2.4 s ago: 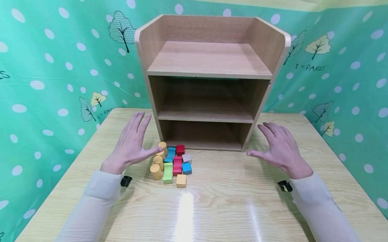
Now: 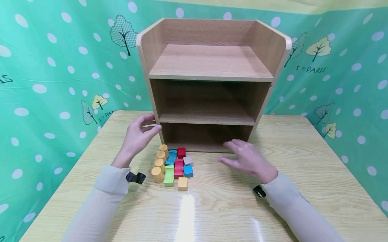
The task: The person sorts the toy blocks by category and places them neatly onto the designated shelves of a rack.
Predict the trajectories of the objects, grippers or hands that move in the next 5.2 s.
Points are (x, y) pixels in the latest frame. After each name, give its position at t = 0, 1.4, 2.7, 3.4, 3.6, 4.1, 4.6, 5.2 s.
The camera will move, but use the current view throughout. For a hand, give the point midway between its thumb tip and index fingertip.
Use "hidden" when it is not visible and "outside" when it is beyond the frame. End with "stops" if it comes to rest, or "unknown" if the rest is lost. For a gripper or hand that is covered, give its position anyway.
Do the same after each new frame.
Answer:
right hand: (220, 154) (210, 155) (196, 160) (189, 168) (186, 172) (181, 180) (178, 186) (177, 188)

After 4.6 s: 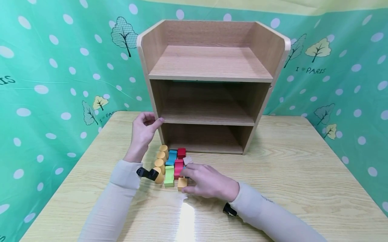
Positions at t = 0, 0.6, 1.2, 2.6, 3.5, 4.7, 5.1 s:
yellow wooden cube: (182, 184) (182, 184) (183, 184) (190, 170) (192, 133) (174, 78) (168, 67)
right hand: (178, 186) (177, 188) (180, 188) (185, 172) (187, 133) (170, 74) (165, 62)

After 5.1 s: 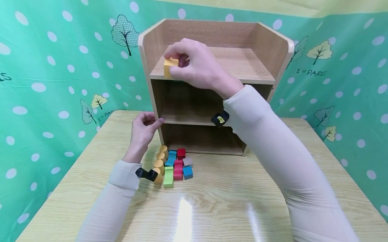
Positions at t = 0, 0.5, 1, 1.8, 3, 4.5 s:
right hand: (167, 63) (163, 61) (163, 60) (168, 58) (182, 78) (190, 131)

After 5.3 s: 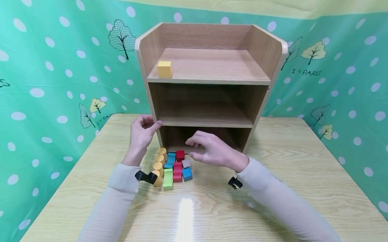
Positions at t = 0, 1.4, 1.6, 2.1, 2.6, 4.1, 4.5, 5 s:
right hand: (186, 152) (181, 173) (181, 175) (181, 177) stops

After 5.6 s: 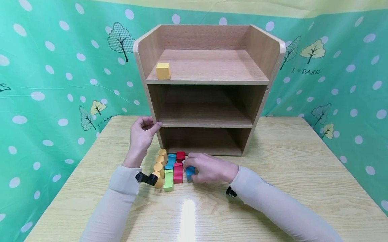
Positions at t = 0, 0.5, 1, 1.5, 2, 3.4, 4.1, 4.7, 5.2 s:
blue wooden cube: (190, 172) (192, 168) (194, 160) (195, 153) (196, 140) (194, 96) (192, 76) (187, 71) (187, 71)
right hand: (185, 176) (186, 170) (188, 164) (190, 155) (190, 142) (189, 95) (187, 71) (183, 66) (183, 67)

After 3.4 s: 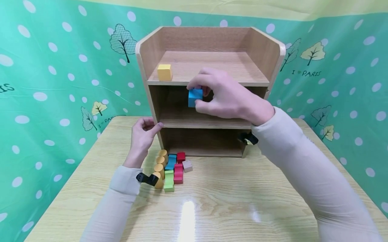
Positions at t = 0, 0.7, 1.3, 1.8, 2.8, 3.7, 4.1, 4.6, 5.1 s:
blue wooden cube: (195, 97) (193, 77) (188, 73) stops
right hand: (190, 96) (188, 73) (184, 67) (184, 68) (194, 65) (206, 79) (205, 92) (204, 109) (198, 124)

